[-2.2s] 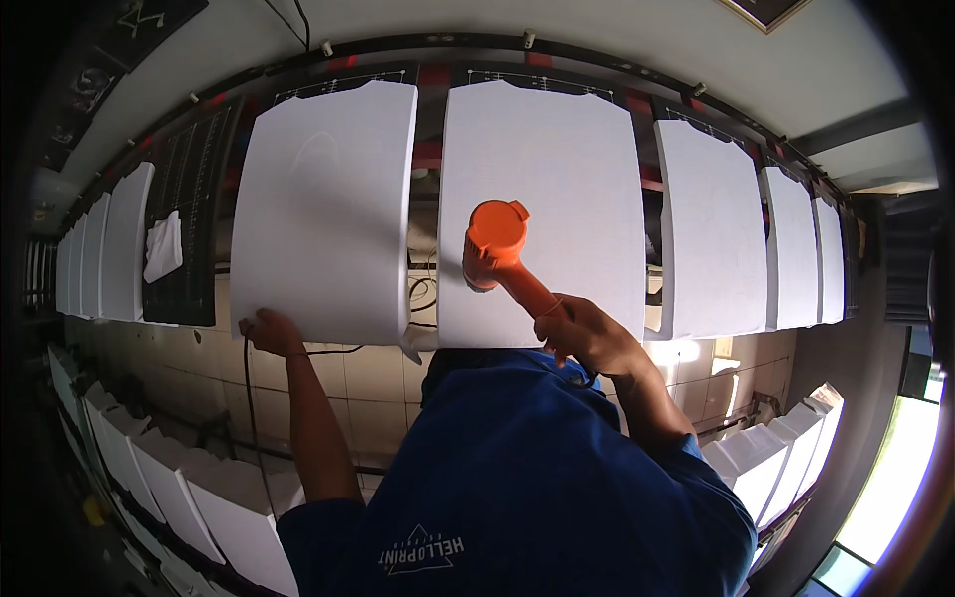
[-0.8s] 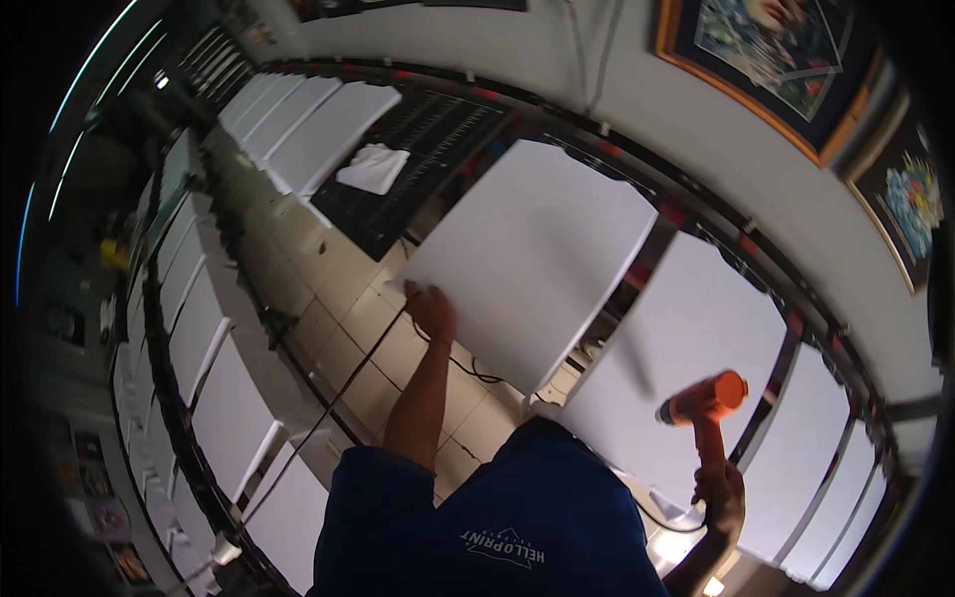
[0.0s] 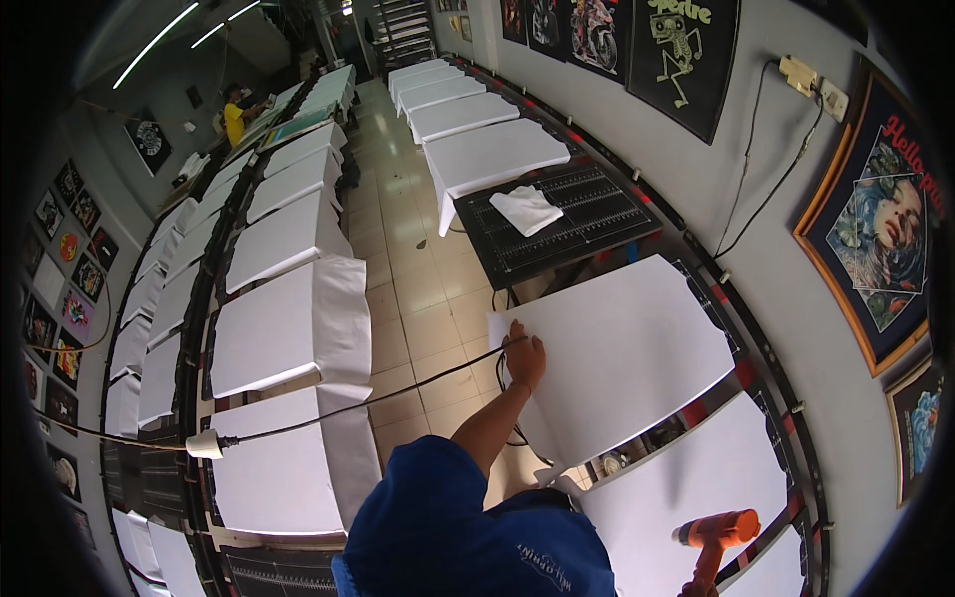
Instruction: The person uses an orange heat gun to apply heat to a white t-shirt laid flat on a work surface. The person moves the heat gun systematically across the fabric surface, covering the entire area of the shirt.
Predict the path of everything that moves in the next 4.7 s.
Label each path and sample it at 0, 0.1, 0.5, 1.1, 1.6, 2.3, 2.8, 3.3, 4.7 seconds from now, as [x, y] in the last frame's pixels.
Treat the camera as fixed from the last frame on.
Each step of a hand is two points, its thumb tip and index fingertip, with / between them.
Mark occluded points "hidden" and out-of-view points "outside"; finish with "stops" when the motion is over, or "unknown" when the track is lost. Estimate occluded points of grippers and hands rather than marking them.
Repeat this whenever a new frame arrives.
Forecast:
orange heat gun: [718, 533] [713, 538] [707, 540] [716, 544] [700, 561] [722, 568] [707, 585] [715, 588] [678, 340]
black power cord: [448, 372] [450, 372] [455, 365] [479, 341] [476, 338] [475, 338] [477, 338] [480, 341] [429, 249]
left hand: [534, 338]/[519, 323] [535, 339]/[520, 325] [533, 340]/[518, 324] [523, 335]/[506, 321] [522, 337]/[505, 322] [521, 336]/[505, 322] [522, 337]/[507, 322] [527, 336]/[509, 322] [472, 239]/[459, 240]
right hand: [696, 590]/[683, 596] [702, 592]/[690, 595] [704, 574]/[691, 580] [691, 589]/[676, 594] outside outside outside outside [662, 377]/[657, 384]

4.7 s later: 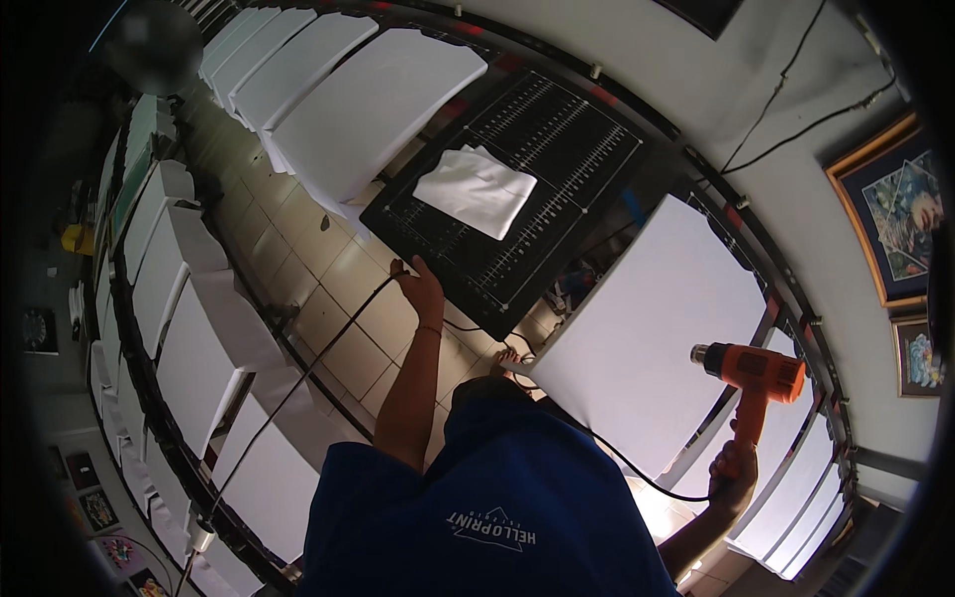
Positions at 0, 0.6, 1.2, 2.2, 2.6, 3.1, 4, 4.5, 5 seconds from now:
orange heat gun: [755, 373] [793, 321] [776, 297] [775, 311] [779, 327] [770, 344] [763, 303] [761, 277] [739, 274]
black power cord: [369, 301] [374, 286] [363, 278] [365, 283] [368, 284] stops
left hand: [417, 258]/[396, 260] [405, 249]/[398, 263] [396, 248]/[386, 270] [397, 252]/[401, 261] stops
right hand: [753, 440]/[738, 422] [782, 367]/[765, 364] [765, 334]/[752, 341] [764, 347]/[752, 355] [763, 363]/[751, 370] [752, 382]/[739, 391] [752, 346]/[739, 354] [749, 318]/[737, 327] [732, 325]/[721, 335]

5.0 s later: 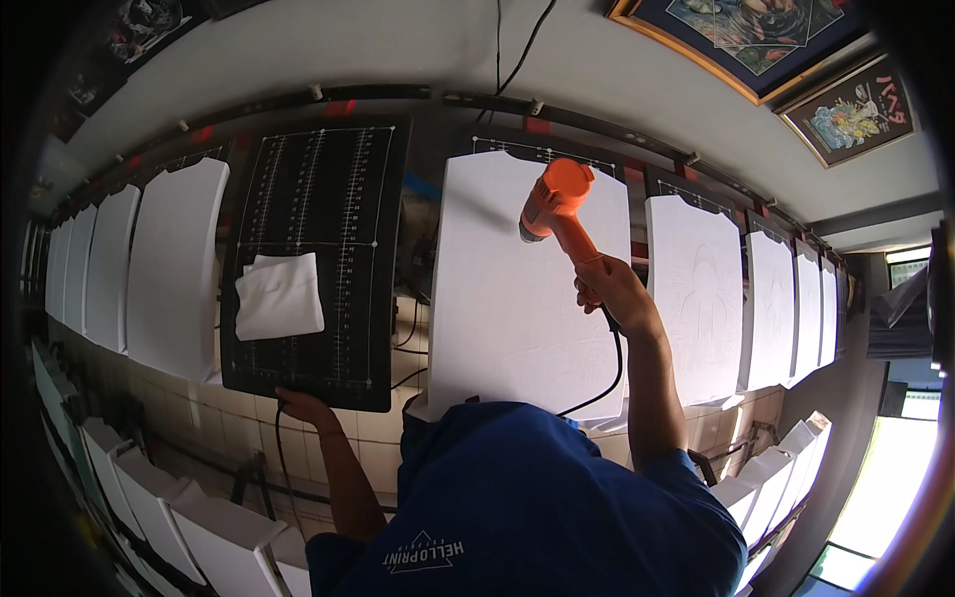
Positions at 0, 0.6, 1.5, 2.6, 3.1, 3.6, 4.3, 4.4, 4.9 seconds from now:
orange heat gun: [558, 203] [551, 172] [514, 191] [623, 242] [560, 253] [628, 272] [517, 275] [558, 277] [630, 292]
right hand: [582, 263]/[579, 275] [568, 223]/[565, 238] [544, 245]/[543, 258] [635, 297]/[626, 308] [582, 315]/[568, 329] [630, 327]/[618, 332] [545, 339]/[536, 349] [579, 340]/[567, 350] [628, 347]/[615, 351]

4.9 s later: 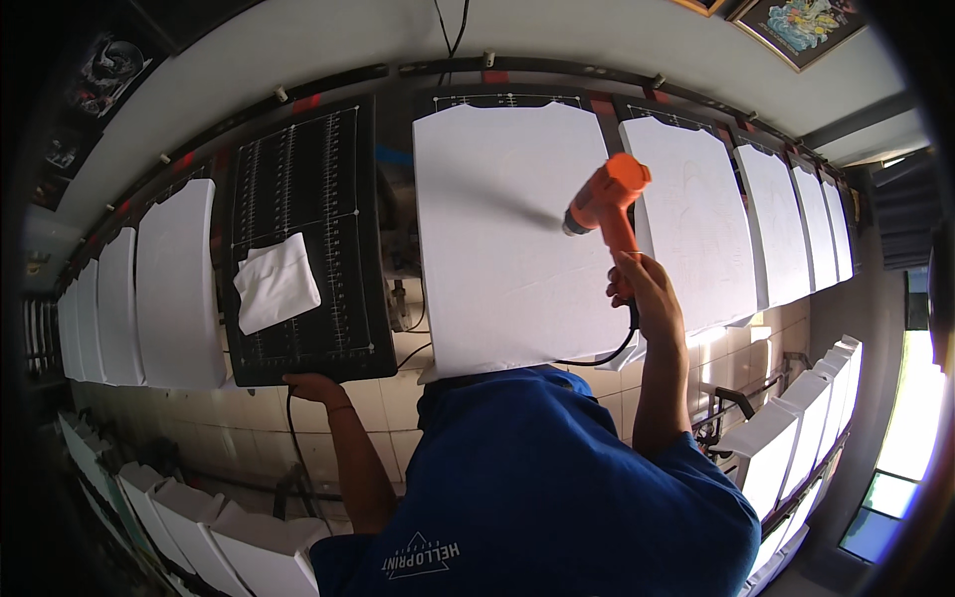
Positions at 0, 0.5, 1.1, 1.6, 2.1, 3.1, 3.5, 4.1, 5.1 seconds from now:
orange heat gun: [610, 197] [538, 207] [545, 212] [623, 221] [534, 230] [508, 251] [532, 257] [522, 281] [592, 256]
black power cord: [288, 413] [288, 412] [289, 413] [289, 416] [288, 413] [259, 423] [236, 417] stops
left hand: [282, 373]/[295, 364] [281, 373]/[295, 365] [281, 373]/[296, 366] [283, 374]/[297, 368] [281, 374]/[295, 368] [250, 379]/[250, 389] [230, 371]/[238, 374] stops
right hand: [621, 253]/[610, 263] [573, 271]/[565, 284] [574, 281]/[565, 292] [643, 283]/[632, 294] [570, 299]/[560, 307] [547, 323]/[538, 331] [555, 331]/[547, 337] [559, 349]/[558, 355] [610, 332]/[604, 338]

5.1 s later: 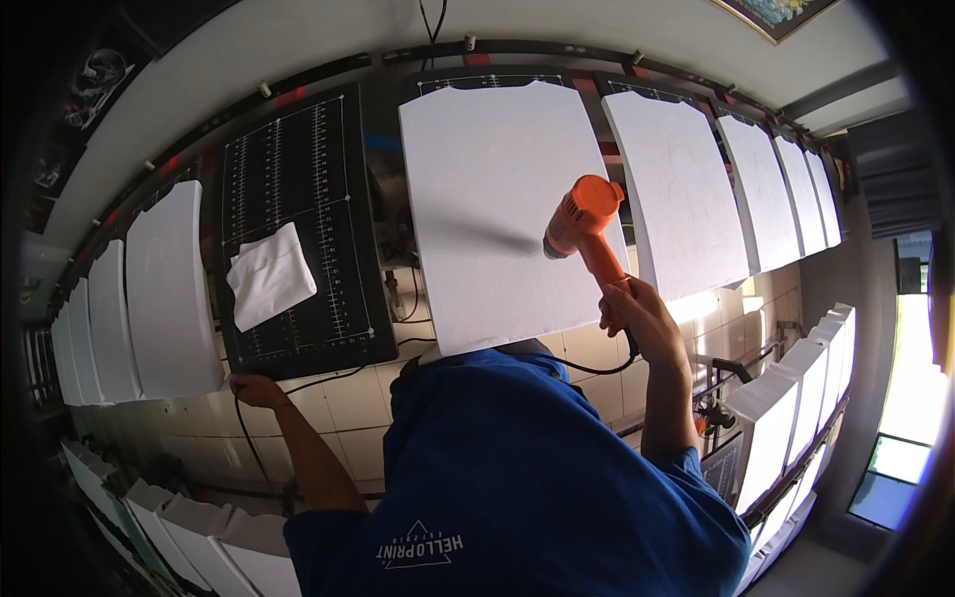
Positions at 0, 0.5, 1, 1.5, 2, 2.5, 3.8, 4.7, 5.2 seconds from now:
orange heat gun: [585, 219] [604, 227] [644, 232] [642, 216] [605, 180] [293, 255] [123, 217] [131, 211] [123, 234]
black power cord: [239, 415] [236, 419] [232, 419] [234, 416] [238, 428] [251, 479] [137, 434] stops
left hand: [232, 374]/[235, 375] [231, 374]/[235, 377] [228, 377]/[236, 381] [227, 378]/[237, 380] [229, 380]/[241, 379] [229, 453]/[241, 436] [127, 412]/[138, 408] stops
right hand: [609, 291]/[603, 300] [634, 286]/[627, 296] [662, 296]/[654, 306] [657, 275]/[648, 285] [623, 235]/[612, 241] [320, 328]/[323, 310] [125, 242]/[136, 248] [133, 241]/[141, 248] [126, 265]/[135, 272]

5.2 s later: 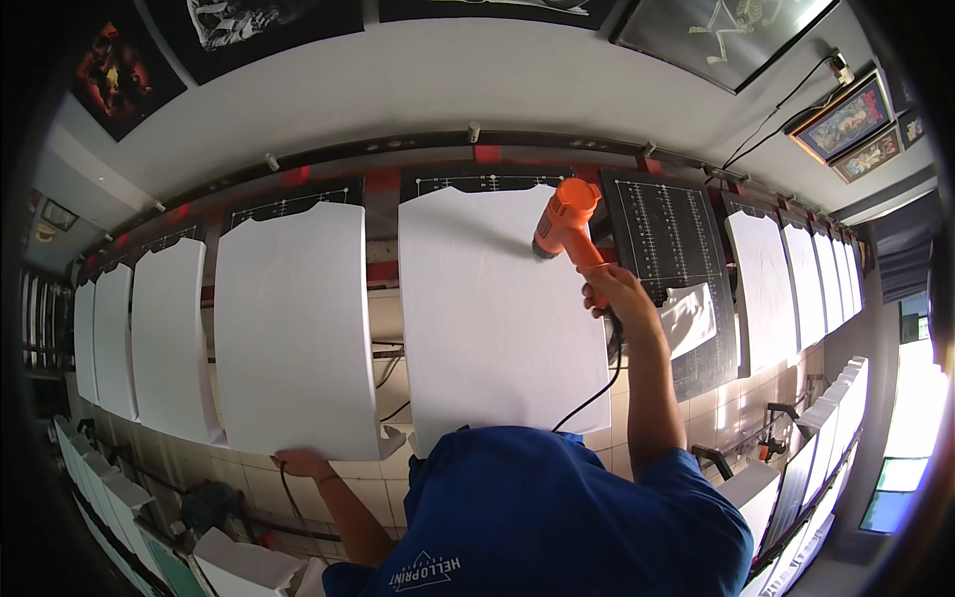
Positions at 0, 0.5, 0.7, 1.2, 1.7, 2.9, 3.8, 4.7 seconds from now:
orange heat gun: [567, 219] [600, 229] [579, 249] [604, 270] [545, 226] [485, 213] [440, 227] [503, 234]
right hand: [592, 267]/[588, 279] [607, 280]/[600, 289] [610, 293]/[604, 306] [616, 325]/[612, 335] [571, 278]/[567, 291] [522, 250]/[520, 262] [481, 269]/[485, 281] [538, 283]/[537, 296]

